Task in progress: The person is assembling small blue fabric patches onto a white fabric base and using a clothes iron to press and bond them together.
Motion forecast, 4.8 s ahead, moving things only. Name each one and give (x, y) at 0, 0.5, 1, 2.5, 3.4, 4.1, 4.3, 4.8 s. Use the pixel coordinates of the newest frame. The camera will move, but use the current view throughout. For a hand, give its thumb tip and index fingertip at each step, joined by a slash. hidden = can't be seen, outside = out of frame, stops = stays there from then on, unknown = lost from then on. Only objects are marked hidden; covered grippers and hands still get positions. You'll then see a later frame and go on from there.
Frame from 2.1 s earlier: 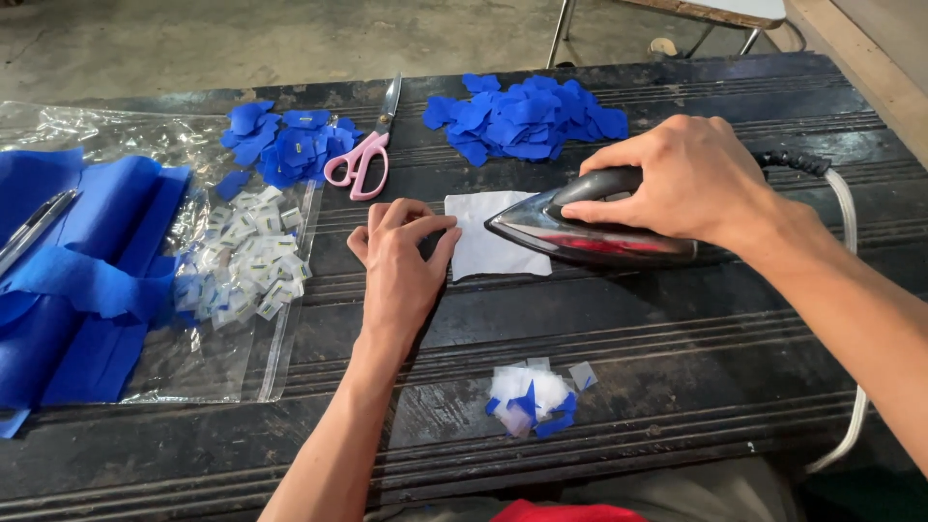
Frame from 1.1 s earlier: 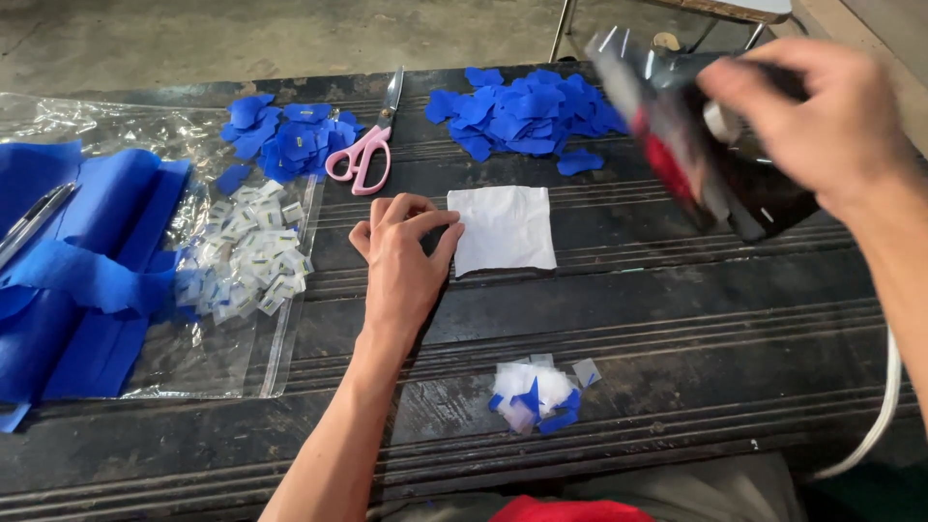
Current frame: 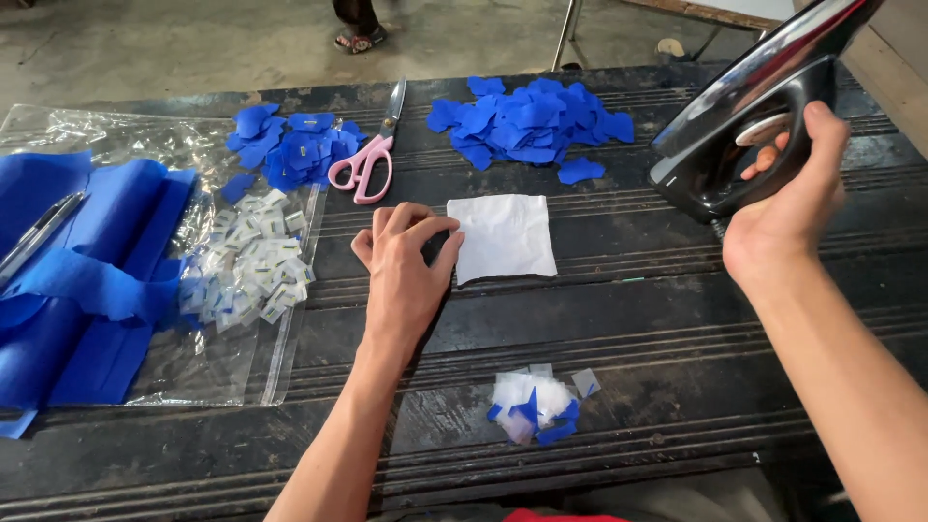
white cloth square: (500, 236) (500, 236) (501, 235) (496, 208) (422, 185) stops
left hand: (460, 238)/(461, 231) (461, 234)/(465, 226) (516, 286)/(496, 236) (478, 224)/(484, 234) (465, 218)/(423, 195) (498, 254)/(494, 225) stops
right hand: (815, 113)/(793, 138) (689, 199)/(708, 195) (564, 248)/(573, 242) (522, 253)/(507, 228) (519, 251)/(507, 241) (512, 240)/(508, 226) stops

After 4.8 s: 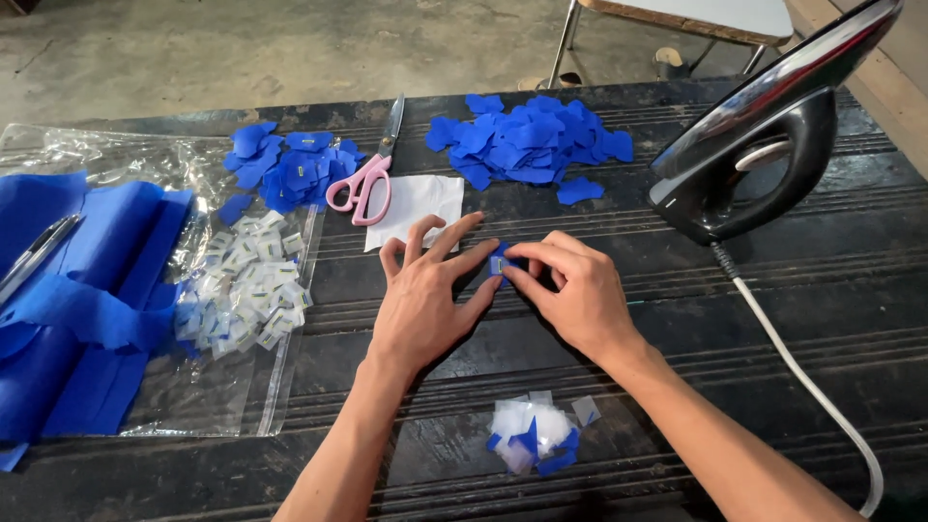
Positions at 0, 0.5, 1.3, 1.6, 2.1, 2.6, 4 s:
small blue fabric patch: (499, 265) (498, 266) (501, 266) (495, 262) (487, 246) (500, 267) hidden
clear square backing film: (497, 265) (497, 266) (524, 321) (525, 365) stops
left hand: (495, 282)/(498, 247) (493, 284)/(497, 248) (487, 283)/(493, 254) (485, 276)/(487, 260) (486, 274)/(470, 208) (479, 272)/(458, 208) (319, 173)/(321, 165)
right hand: (510, 270)/(508, 252) (511, 267)/(505, 254) (524, 319)/(528, 314) (527, 360)/(525, 347) (488, 268)/(505, 214) (497, 271)/(498, 240) (528, 254)/(508, 243)

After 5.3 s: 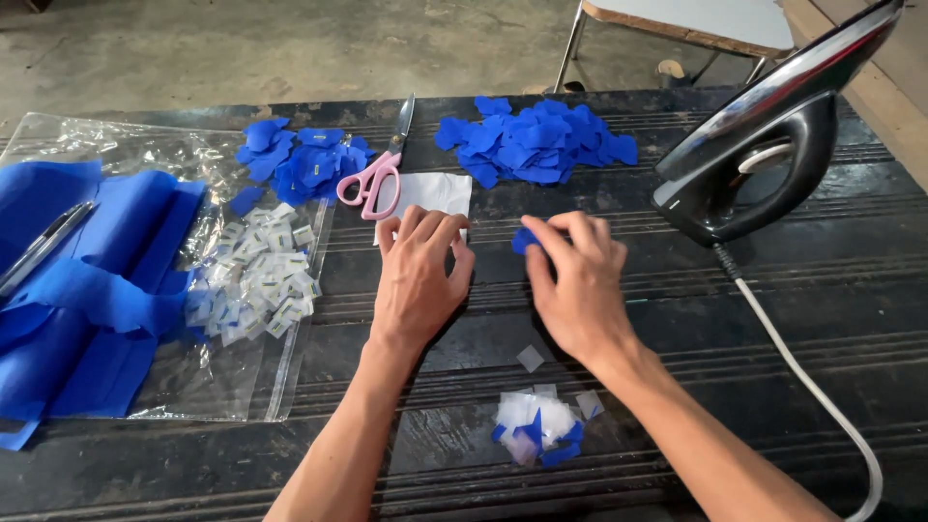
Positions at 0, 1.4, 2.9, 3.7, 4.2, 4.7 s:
small blue fabric patch: (525, 239) (508, 251) (503, 249) (502, 245) (502, 259) (504, 256)
left hand: (455, 242)/(468, 228) (476, 269)/(496, 257) (477, 267)/(495, 258) (472, 264)/(492, 256) (472, 262)/(490, 258) (501, 268)/(495, 254)
right hand: (535, 255)/(525, 229) (509, 179)/(505, 142) (517, 152)/(523, 126) (509, 256)/(510, 248) stops

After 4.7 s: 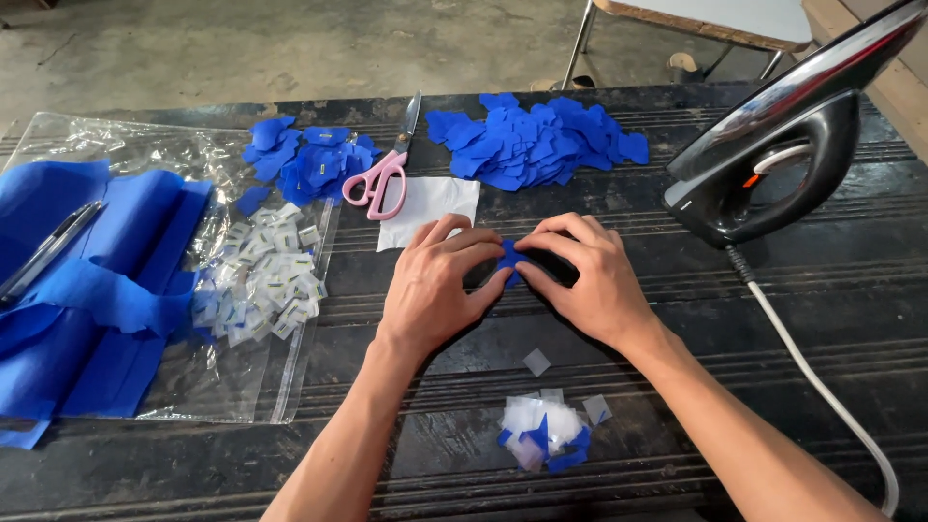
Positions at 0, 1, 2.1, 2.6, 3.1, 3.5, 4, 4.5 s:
small translucent transfer label: hidden hidden hidden hidden hidden (324, 284) (497, 237) (529, 240)
left hand: (507, 272)/(502, 257) (501, 268)/(496, 253) (484, 249)/(486, 244) (448, 234)/(452, 228) (330, 294)/(299, 284) (336, 281)/(315, 282) (508, 246)/(499, 223) (541, 257)/(533, 227)
right hand: (520, 264)/(519, 249) (519, 263)/(519, 248) (518, 265)/(519, 250) (522, 259)/(520, 243) (525, 258)/(523, 242) (524, 259)/(521, 241) (516, 271)/(526, 229) (526, 255)/(532, 237)

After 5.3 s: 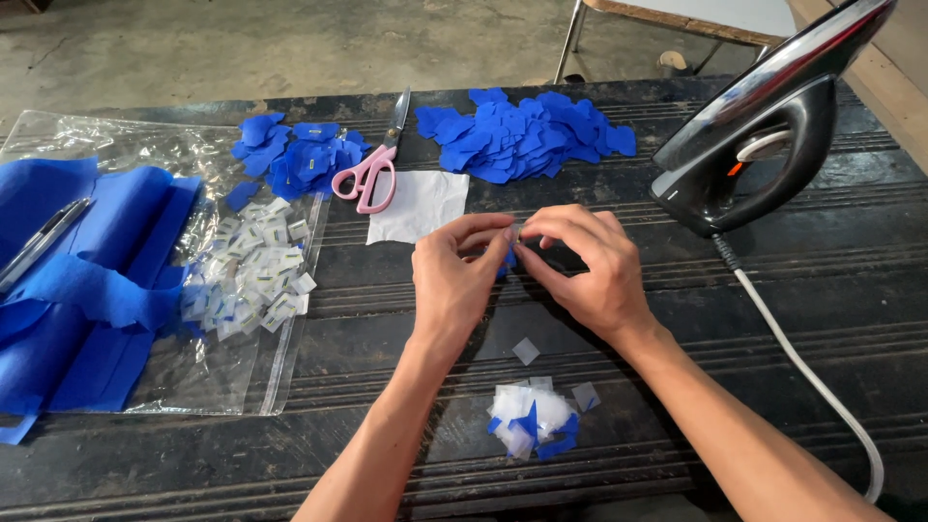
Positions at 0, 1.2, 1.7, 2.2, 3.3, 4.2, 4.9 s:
small translucent transfer label: (515, 233) (492, 251) stops
left hand: (507, 234)/(511, 217) (485, 278)/(485, 229) (486, 277)/(484, 229) (486, 275)/(484, 230) (485, 278)/(481, 227) (483, 277)/(481, 223) (453, 253)/(435, 209)
right hand: (517, 244)/(520, 230) (500, 251)/(500, 235) (497, 255)/(496, 239) (497, 256)/(495, 238) (500, 257)/(498, 232) (501, 258)/(501, 234) (508, 240)/(507, 229)

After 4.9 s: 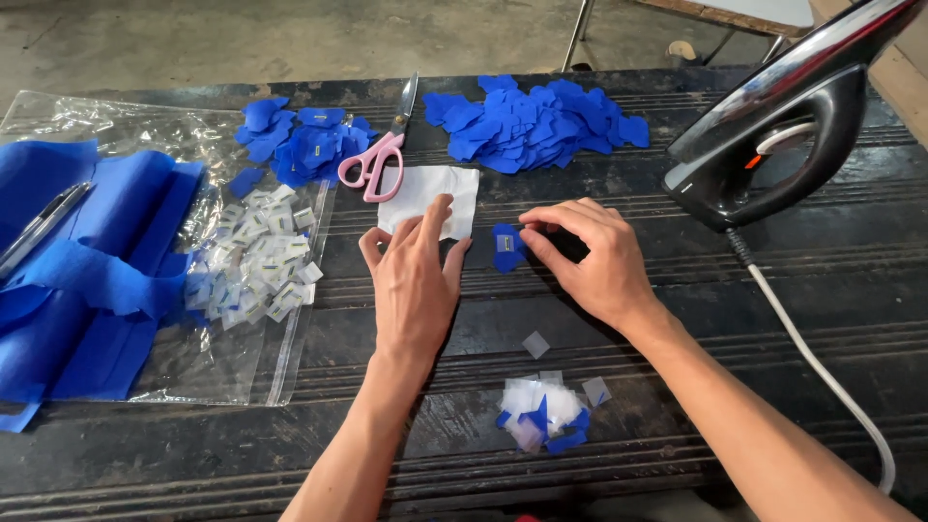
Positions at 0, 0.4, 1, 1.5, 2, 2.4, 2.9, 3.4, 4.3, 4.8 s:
black clothes iron: (787, 120) (787, 120) (787, 120) (787, 120) (787, 120) (787, 120) (787, 120) (787, 119) (634, 160) (637, 238)
white cloth square: (429, 202) (431, 202) (455, 194) (490, 224) (501, 237) (507, 243) stops
left hand: (464, 245)/(447, 199) (443, 237)/(447, 215) (471, 235)/(474, 217) (508, 260)/(505, 231) (465, 246)/(461, 234) (471, 248)/(465, 236) stops
right hand: (522, 232)/(521, 220) (531, 223)/(522, 219) (530, 235)/(512, 193) (546, 215)/(516, 212) (557, 212)/(531, 222) (578, 204)/(551, 215) (656, 192)/(673, 193) (810, 154)/(836, 170) (658, 137)/(666, 134) (615, 209)/(637, 187)

